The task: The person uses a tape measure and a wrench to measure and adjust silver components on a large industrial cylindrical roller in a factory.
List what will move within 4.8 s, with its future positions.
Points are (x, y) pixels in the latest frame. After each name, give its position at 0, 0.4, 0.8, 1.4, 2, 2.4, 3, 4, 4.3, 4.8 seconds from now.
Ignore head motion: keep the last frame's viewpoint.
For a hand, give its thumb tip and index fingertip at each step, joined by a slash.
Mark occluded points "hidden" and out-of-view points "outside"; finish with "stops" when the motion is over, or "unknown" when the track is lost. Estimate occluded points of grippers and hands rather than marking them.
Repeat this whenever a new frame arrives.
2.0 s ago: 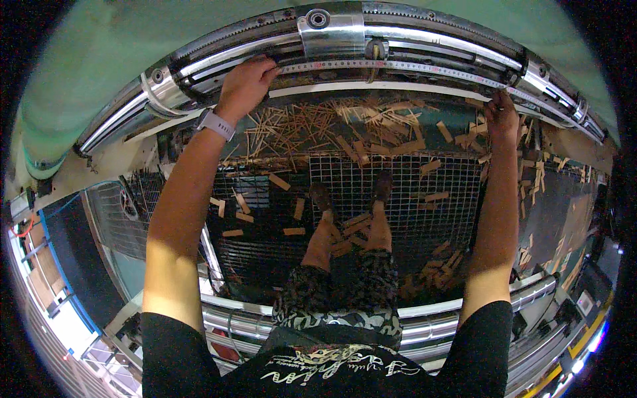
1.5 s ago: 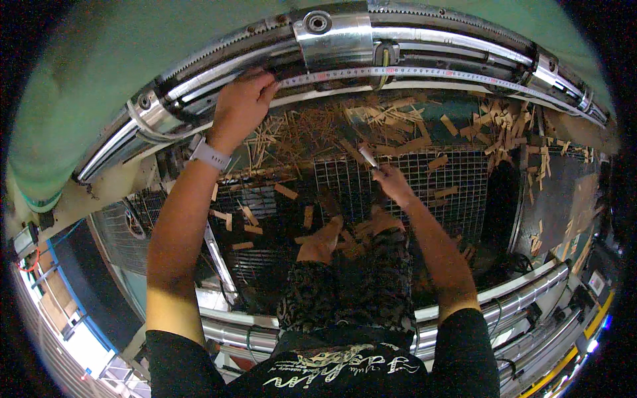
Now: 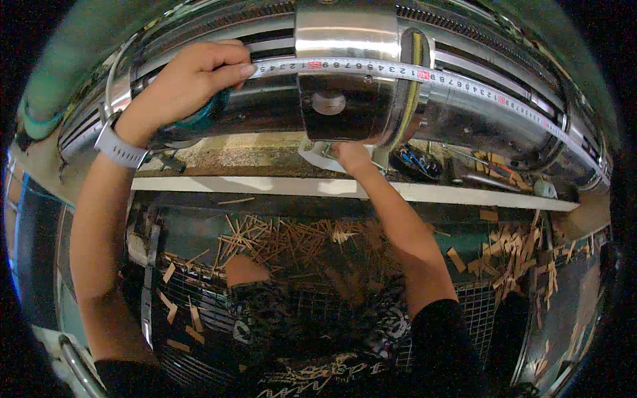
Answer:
teal tape measure with white blade: (201, 113) (205, 115) (207, 114) (214, 114) (212, 114) (212, 110) (214, 112) (204, 112) (204, 113) (195, 113)
small hex key: hidden hidden hidden (330, 149) (353, 166) (313, 178) (308, 172) (292, 161) (293, 163) (355, 166)
right hand: (339, 152)/(340, 150) (329, 143)/(329, 142) (342, 140)/(343, 138) (339, 157)/(340, 156) (365, 187)/(366, 188) (316, 170)/(312, 166) (311, 164)/(309, 160) (316, 150)/(289, 168) (317, 149)/(291, 171) (370, 171)/(368, 198)

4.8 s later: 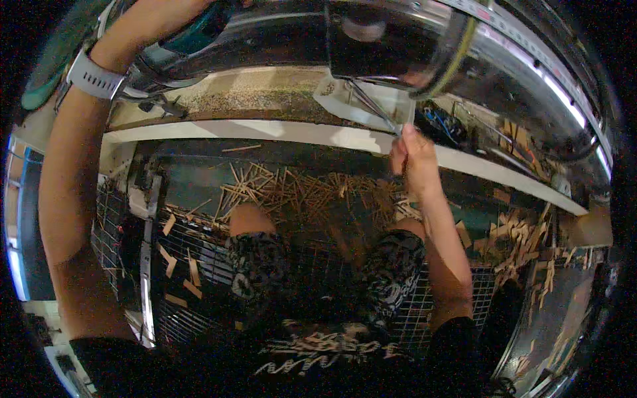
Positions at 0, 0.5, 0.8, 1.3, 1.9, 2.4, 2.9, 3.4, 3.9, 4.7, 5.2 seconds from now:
teal tape measure with white blade: (197, 30) (209, 28) (214, 29) (220, 29) (219, 29) (213, 30) (209, 36) (207, 24) (208, 33) (234, 20) (233, 20)
small hex key: (383, 115) (361, 122) (353, 119) (340, 111) (331, 90) (334, 88) (362, 131) (359, 119) (399, 112) (340, 120) (312, 101)
right hand: (400, 124)/(394, 154) (362, 133)/(359, 134) (350, 118)/(339, 119) (346, 107)/(330, 106) (337, 92)/(326, 86) (345, 89)/(323, 89) (369, 140)/(356, 166) (365, 131)/(355, 138) (400, 126)/(401, 124) (337, 115)/(335, 123) (326, 91)/(316, 96)

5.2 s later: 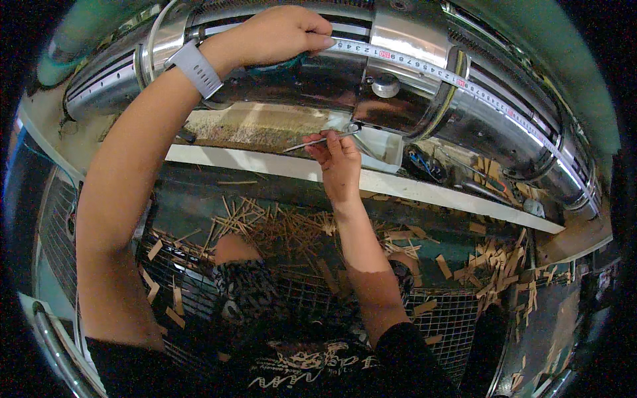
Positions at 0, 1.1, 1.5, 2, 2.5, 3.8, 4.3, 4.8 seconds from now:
small hex key: (321, 140) (350, 162) (349, 153) (371, 152) (373, 154) hidden hidden hidden
large silver hex key: hidden hidden hidden hidden hidden (429, 181) (416, 175) (430, 161)
left hand: (326, 44)/(308, 42) (327, 46)/(307, 47) (325, 44)/(305, 44) (327, 44)/(306, 43) (322, 42)/(305, 42) (317, 42)/(292, 45) (319, 41)/(293, 41) (325, 45)/(300, 41)
right hand: (333, 133)/(324, 136) (354, 152)/(350, 153) (357, 141)/(351, 141) (371, 151)/(363, 161) (372, 167)/(371, 175) (430, 178)/(436, 179) (416, 178)/(415, 178) (443, 167)/(445, 165)

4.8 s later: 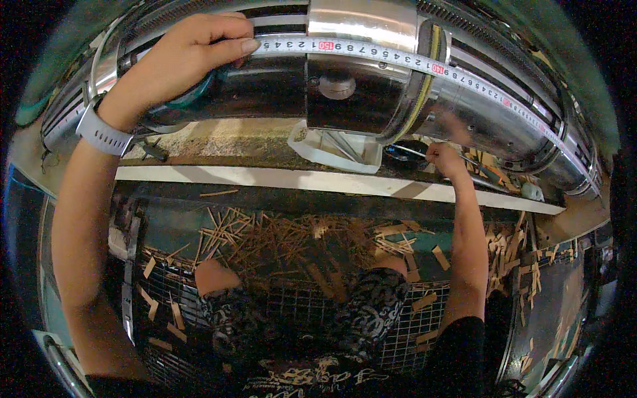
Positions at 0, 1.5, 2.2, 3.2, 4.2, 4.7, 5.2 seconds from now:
teal tape measure with white blade: (191, 92) (212, 82) (199, 84) (193, 89) (188, 88) stops
large silver hex key: (414, 152) (322, 55) (249, 26) (341, 63) (354, 59) (358, 55) (359, 61)
left hand: (252, 48)/(225, 50) (258, 48)/(247, 50) (243, 54)/(254, 46) (248, 51)/(232, 56) (247, 55)/(225, 68) stops
right hand: (429, 158)/(430, 156) (318, 36)/(305, 46) outside/(256, 4) (344, 15)/(317, 31) (367, 37)/(337, 59) (362, 36)/(337, 62) (362, 35)/(337, 63)

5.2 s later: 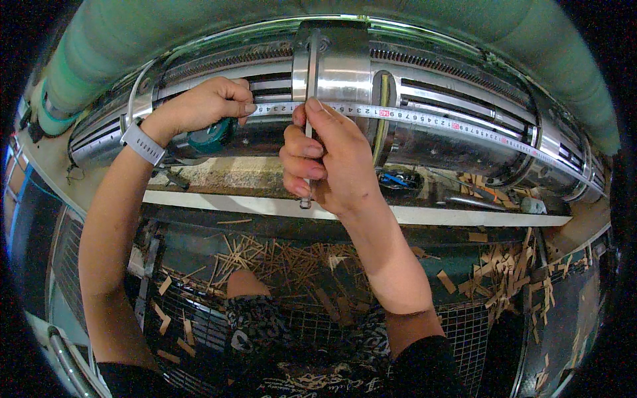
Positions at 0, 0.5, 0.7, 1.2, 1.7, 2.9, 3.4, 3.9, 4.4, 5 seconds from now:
left hand: (253, 112)/(239, 120) (242, 113)/(230, 116) (239, 112)/(226, 118) (237, 113)/(222, 121) (240, 107)/(224, 116) (257, 108)/(243, 109) (255, 110)/(241, 113) (253, 111)/(238, 115) stops
right hand: (317, 98)/(301, 120) (303, 103)/(292, 125) (302, 98)/(284, 122) (452, 154)/(435, 161) (512, 144)/(501, 145) (525, 145)/(513, 150) (361, 160)/(328, 177) (319, 134)/(286, 150) (314, 133)/(299, 155) (317, 133)/(304, 157)

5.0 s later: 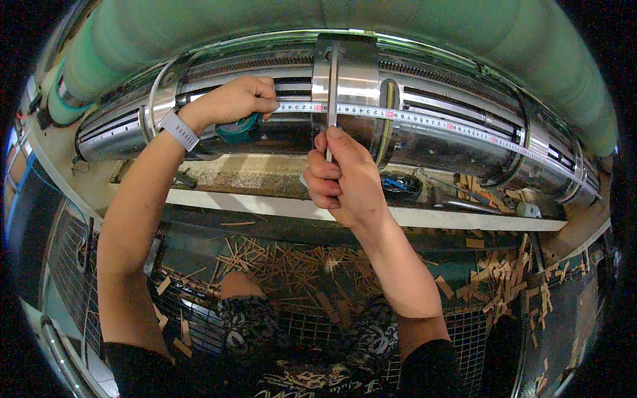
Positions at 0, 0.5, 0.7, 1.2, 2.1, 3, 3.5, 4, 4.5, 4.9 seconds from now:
large silver hex key: (331, 113) (333, 113) (332, 110) (332, 104) (332, 104) (332, 105) (331, 109) (260, 110) (346, 182) (339, 183)
right hand: (337, 126)/(325, 146) (337, 127)/(324, 147) (336, 130)/(322, 150) (333, 137)/(317, 158) (331, 140)/(316, 158) (333, 137)/(316, 158) (333, 137)/(315, 156) (288, 175)/(271, 170) (362, 192)/(366, 192) (351, 194)/(356, 193)

